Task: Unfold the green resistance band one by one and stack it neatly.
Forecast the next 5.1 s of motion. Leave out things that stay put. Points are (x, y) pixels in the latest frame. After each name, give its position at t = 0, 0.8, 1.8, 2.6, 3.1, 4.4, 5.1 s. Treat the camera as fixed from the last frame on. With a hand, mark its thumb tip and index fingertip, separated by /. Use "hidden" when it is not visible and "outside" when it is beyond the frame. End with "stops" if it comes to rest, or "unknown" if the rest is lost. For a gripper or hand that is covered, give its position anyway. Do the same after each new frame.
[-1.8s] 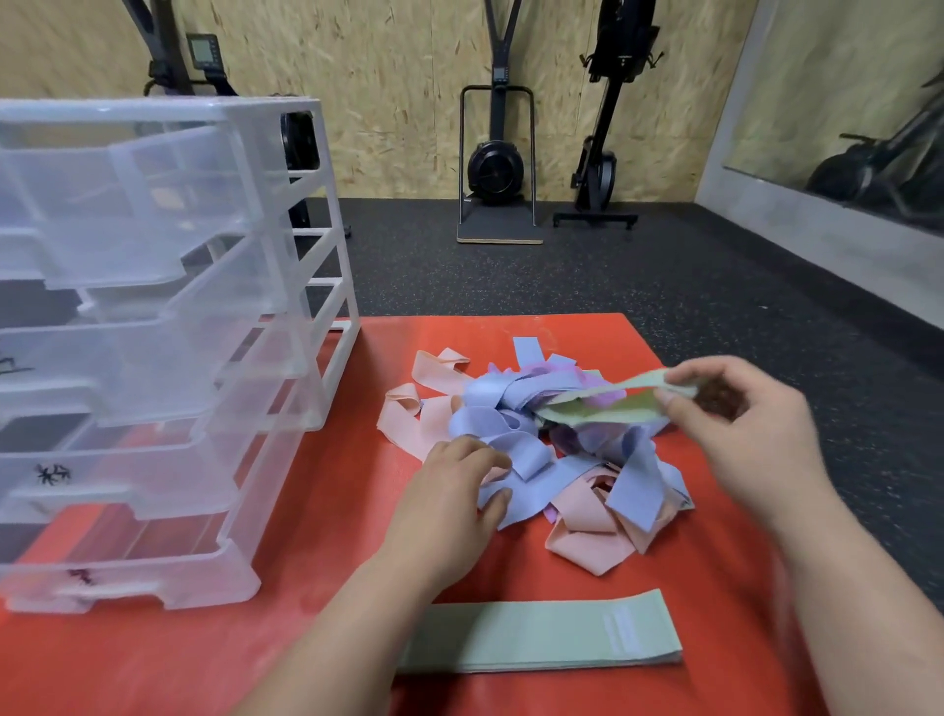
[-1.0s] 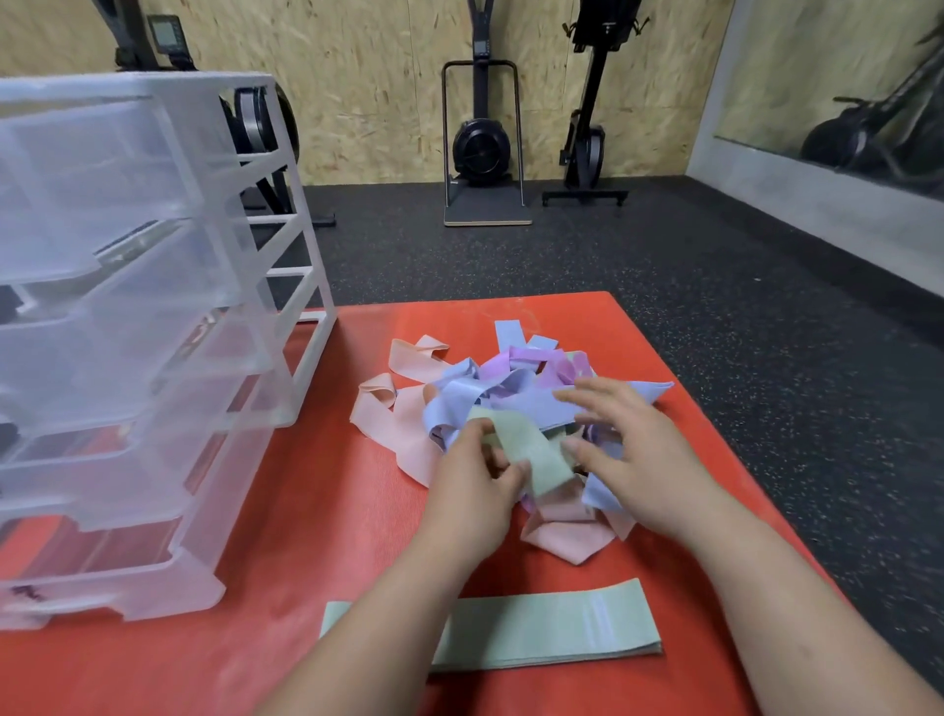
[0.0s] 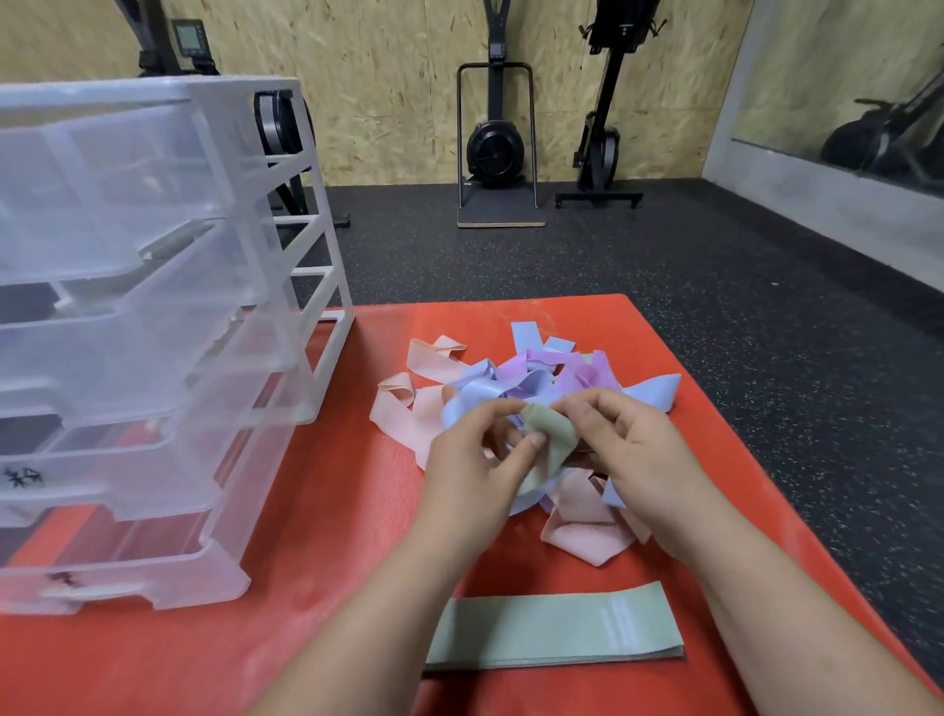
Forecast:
green resistance band: (547, 440) (546, 460) (513, 449) (538, 502) (512, 604) (519, 622) (523, 630)
left hand: (538, 436)/(533, 410) (540, 427)/(535, 423) (411, 447)/(411, 427) (391, 481)/(390, 492) (356, 578)/(357, 553) (395, 682)/(415, 591) (467, 598)/(461, 519)
right hand: (564, 411)/(551, 413) (551, 443)/(557, 409) (597, 453)/(600, 446) (678, 513)/(668, 486) (658, 582)/(650, 549) (650, 668)/(610, 583) (608, 579)/(601, 534)

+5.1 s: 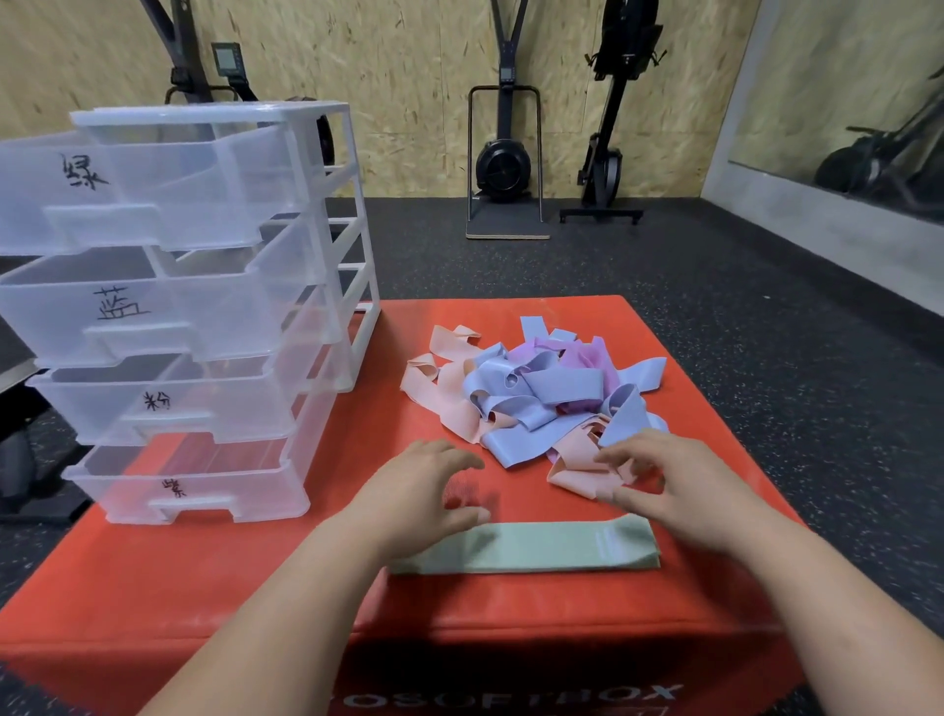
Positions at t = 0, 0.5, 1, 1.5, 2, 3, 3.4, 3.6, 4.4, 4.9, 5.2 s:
green resistance band: hidden hidden hidden (496, 318) (496, 318) (475, 325) (482, 316) (497, 280) (518, 365) (527, 344) (539, 345)
pile of pastel resistance bands: (537, 396) (529, 396) (525, 392) (512, 376) (513, 376) (496, 367) (502, 350) stops
left hand: (489, 511)/(483, 457) (511, 427)/(509, 391) (498, 419)/(501, 394) (492, 413)/(490, 387) (495, 415)/(492, 391) (483, 425)/(479, 401) (477, 421)/(471, 400) (478, 412)/(473, 390) (513, 420)/(510, 386) (533, 393)/(533, 364) (540, 403)/(542, 386)
right hand: (601, 497)/(595, 465) (553, 371)/(548, 345) (571, 369)/(556, 358) (535, 397)/(526, 355) (540, 377)/(541, 346) (538, 372)/(524, 365) (536, 345)/(532, 346) (549, 276)/(546, 275) (584, 395)/(575, 373) (558, 370)/(561, 357) (573, 358)/(571, 350)

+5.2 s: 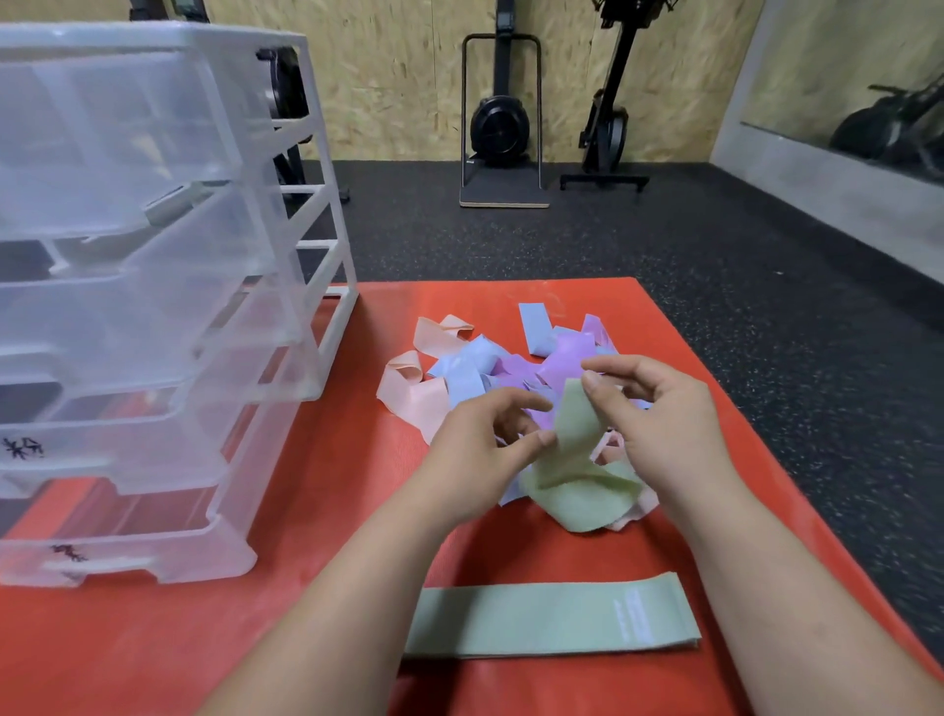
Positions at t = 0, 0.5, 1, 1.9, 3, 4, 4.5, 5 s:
green resistance band: (575, 465) (571, 482) (531, 417) (536, 414) (465, 457) (478, 428) (495, 434) (494, 419)
left hand: (547, 432)/(549, 409) (540, 402)/(544, 392) (469, 347)/(466, 348) (403, 404)/(397, 396) (390, 409)/(390, 396) (380, 409)/(373, 390) (386, 404)/(377, 383) (386, 399)/(375, 385)
right hand: (591, 377)/(588, 367) (570, 385)/(575, 358) (547, 493)/(545, 465) (641, 418)/(644, 412) (547, 482)/(538, 433) (609, 433)/(599, 424) (620, 449)/(612, 443) (622, 441)/(621, 417)

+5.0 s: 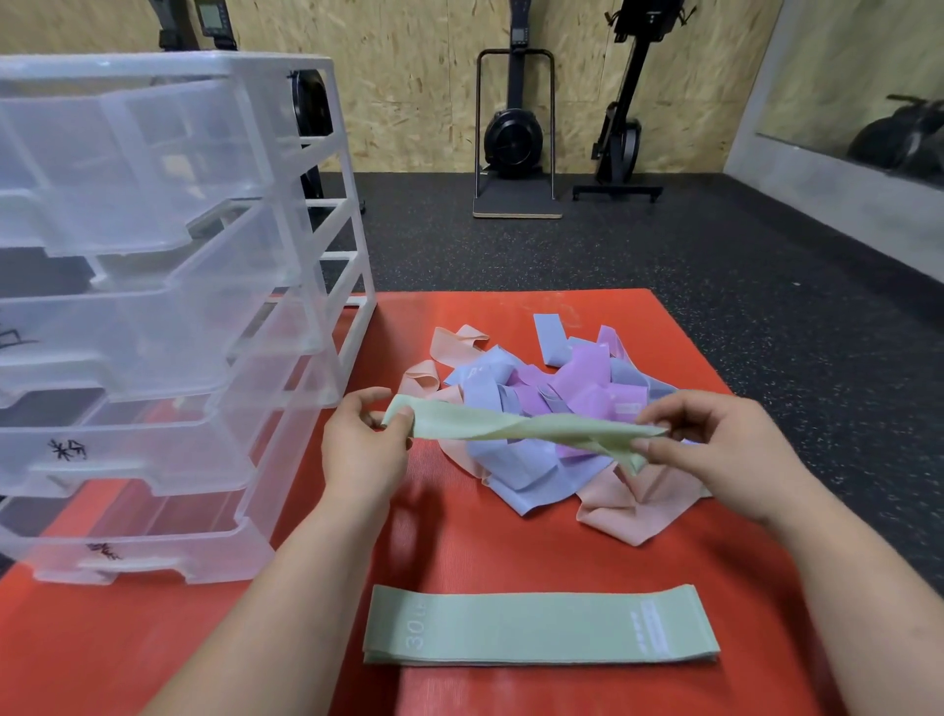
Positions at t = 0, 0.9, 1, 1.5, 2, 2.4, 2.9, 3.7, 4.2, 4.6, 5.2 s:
green resistance band: (524, 428) (533, 417) (528, 429) (528, 488) (526, 521) (524, 488) (525, 451) (527, 461) (553, 440) (553, 439) (561, 445)
left hand: (406, 407)/(395, 393) (405, 423)/(411, 393) (400, 425)/(406, 395) (421, 433)/(433, 417) (415, 462)/(428, 435) (400, 489)/(413, 477) (401, 466)/(403, 456) (395, 446)/(401, 434) (434, 434)/(434, 449) (429, 445)/(434, 452) (437, 448)/(443, 460)
right hand: (639, 452)/(639, 428) (649, 417)/(628, 400) (636, 431)/(617, 411) (646, 454)/(628, 445) (617, 541)/(586, 503) (618, 478)/(631, 478) (646, 447)/(645, 434) (629, 512)/(641, 473) (662, 445)/(652, 436) (675, 436)/(662, 431) (673, 431)/(685, 435)

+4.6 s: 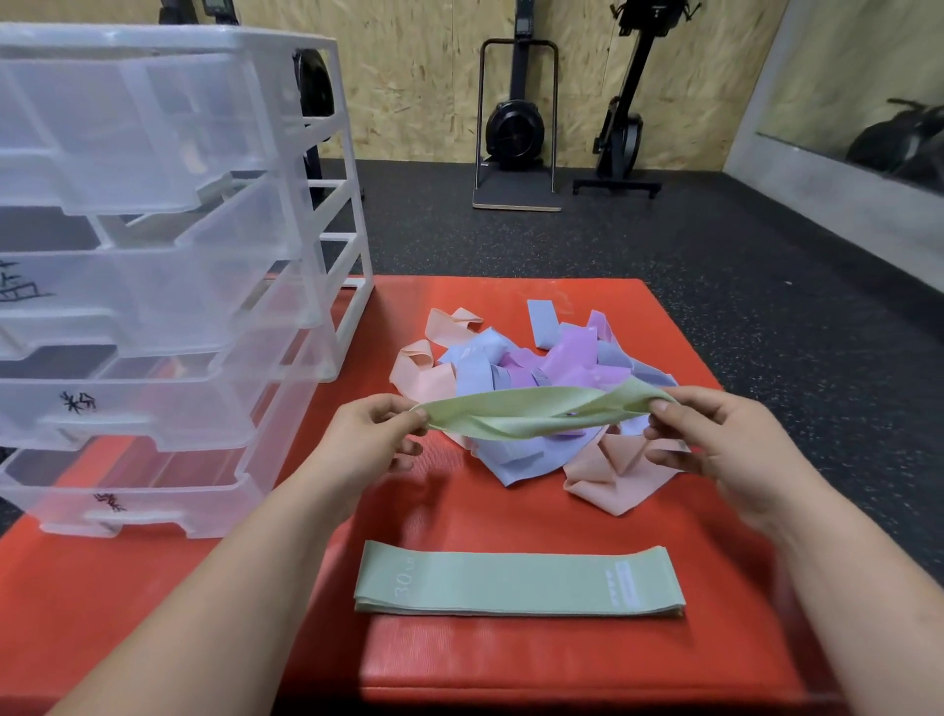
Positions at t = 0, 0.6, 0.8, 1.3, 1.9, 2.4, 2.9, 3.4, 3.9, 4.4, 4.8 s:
green resistance band: (538, 410) (546, 416) (545, 420) (546, 416) (549, 416) (557, 432) (542, 439) (550, 457) (524, 546) (517, 574) (520, 578)
left hand: (421, 415)/(426, 422) (429, 417)/(434, 430) (427, 416)/(433, 427) (428, 397)/(437, 408) (422, 403)/(428, 415) (431, 405)/(437, 417) (425, 425)/(420, 391) (399, 441)/(400, 431) (372, 512)/(368, 498) (383, 540)/(379, 513) (420, 621)/(443, 530)
right hand: (653, 409)/(641, 404) (651, 403)/(661, 405) (657, 390)/(644, 393) (679, 430)/(679, 413) (674, 419)/(644, 385) (688, 434)/(660, 413) (647, 467)/(636, 429) (683, 459)/(675, 459) (664, 533)/(687, 548) (628, 566)/(649, 527) (608, 639)/(570, 542)

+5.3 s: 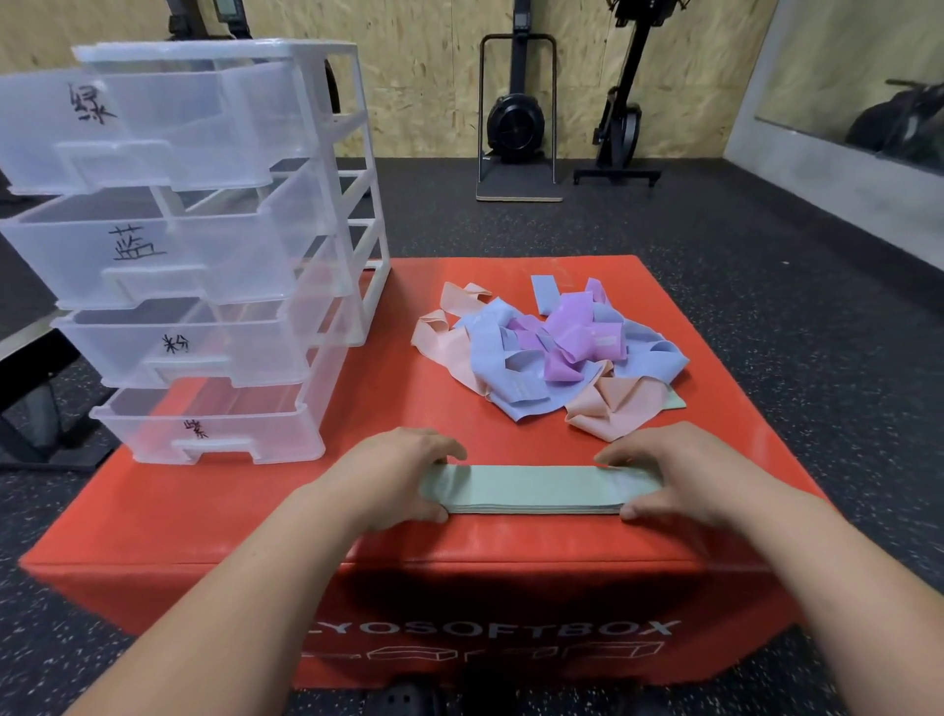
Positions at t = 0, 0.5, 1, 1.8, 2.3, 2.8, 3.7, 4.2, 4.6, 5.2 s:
green resistance band: (674, 400) (674, 400) (669, 369) (604, 367) (584, 371) (564, 328) (577, 361) (536, 424) (529, 487) (532, 485)
left hand: (448, 512)/(468, 447) (518, 421)/(517, 391) (552, 385)/(551, 369) (557, 346)/(568, 362) (537, 362)/(548, 364) (546, 320)/(537, 313) (482, 393)/(482, 386) (427, 411)/(428, 402) (431, 475)/(427, 443) (441, 511)/(465, 449)
right hand: (622, 519)/(595, 456) (675, 415)/(668, 397) (666, 372)/(667, 376) (569, 370)/(559, 360) (562, 380)/(552, 348) (550, 338)/(550, 335) (658, 338)/(661, 338) (640, 414)/(655, 422) (619, 469)/(626, 449) (616, 516)/(585, 447)

